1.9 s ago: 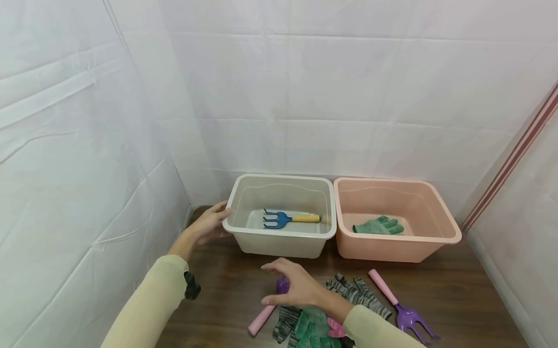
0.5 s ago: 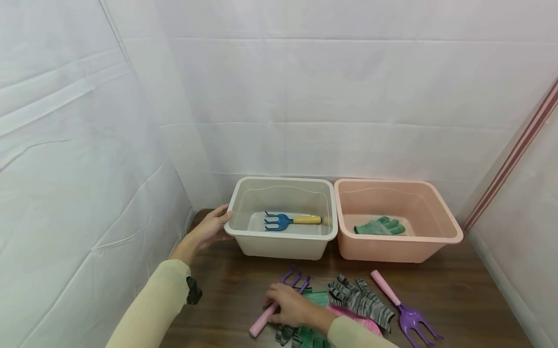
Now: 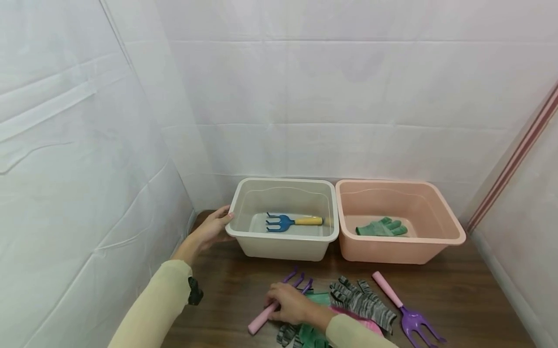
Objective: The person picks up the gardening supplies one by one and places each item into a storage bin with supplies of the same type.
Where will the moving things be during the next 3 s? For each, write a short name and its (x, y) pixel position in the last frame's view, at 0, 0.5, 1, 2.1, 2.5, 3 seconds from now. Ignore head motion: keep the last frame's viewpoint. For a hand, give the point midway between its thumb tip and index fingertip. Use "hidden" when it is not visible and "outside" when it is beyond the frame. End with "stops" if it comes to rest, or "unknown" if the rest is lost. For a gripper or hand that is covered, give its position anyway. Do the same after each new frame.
purple hand rake with pink handle: (278, 303) (278, 303) (278, 303) (276, 301) (277, 291) (288, 277)
right hand: (263, 306) (263, 306) (263, 307) (260, 303) (259, 292) (269, 273)

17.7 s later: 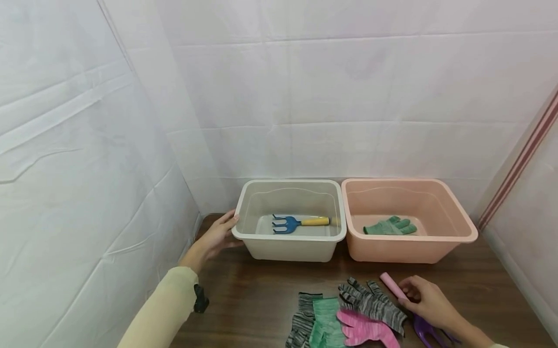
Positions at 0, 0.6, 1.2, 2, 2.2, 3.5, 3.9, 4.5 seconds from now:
purple hand fork with pink handle: (410, 305) (410, 306) (409, 303) (406, 292) (402, 290) (392, 280) (390, 277) (381, 269)
right hand: (388, 288) (387, 290) (387, 287) (379, 279) (376, 276) (366, 269) (364, 266) (355, 262)

